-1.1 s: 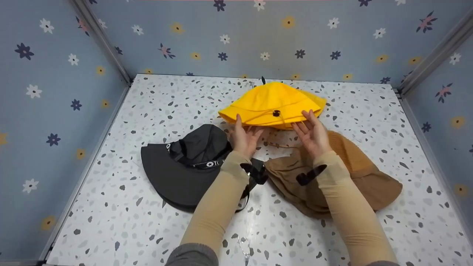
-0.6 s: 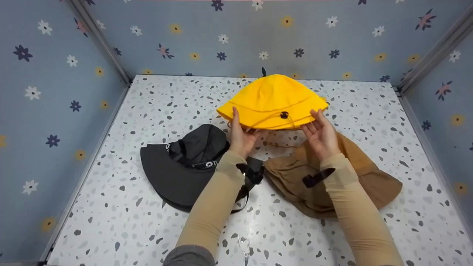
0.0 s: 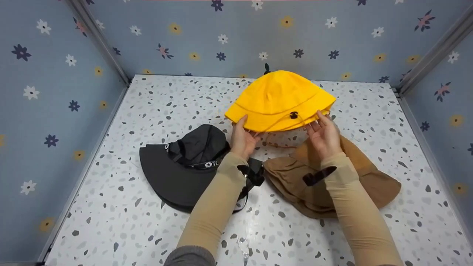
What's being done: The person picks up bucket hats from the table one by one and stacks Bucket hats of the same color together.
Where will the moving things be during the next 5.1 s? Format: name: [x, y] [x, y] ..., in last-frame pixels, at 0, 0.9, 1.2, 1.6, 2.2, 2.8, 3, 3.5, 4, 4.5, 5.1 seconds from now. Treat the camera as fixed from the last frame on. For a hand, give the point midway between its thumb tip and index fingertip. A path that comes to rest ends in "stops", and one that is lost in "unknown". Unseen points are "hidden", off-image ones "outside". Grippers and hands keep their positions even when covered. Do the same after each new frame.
stack of yellow bucket hats: [281, 101] [296, 103] [298, 103] [299, 101] [299, 103] [298, 103] [297, 103] [294, 102] [286, 105] [273, 108] [268, 109]
left hand: [242, 111] [254, 112] [255, 113] [259, 113] [258, 114] [261, 113] [262, 112] [258, 115] [249, 114] [239, 111] [234, 113]
right hand: [312, 106] [315, 106] [315, 104] [316, 104] [317, 106] [307, 108] [307, 109] [311, 110] [308, 109] [297, 112] [288, 116]

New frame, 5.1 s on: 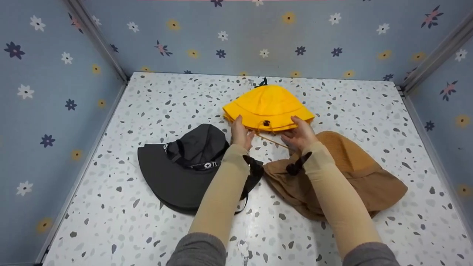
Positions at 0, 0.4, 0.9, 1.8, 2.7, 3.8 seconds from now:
stack of yellow bucket hats: [268, 108] [269, 108] [270, 108] [269, 115] [268, 118] hidden
right hand: [289, 115] [286, 114] [283, 112] [279, 123] [283, 126] unknown

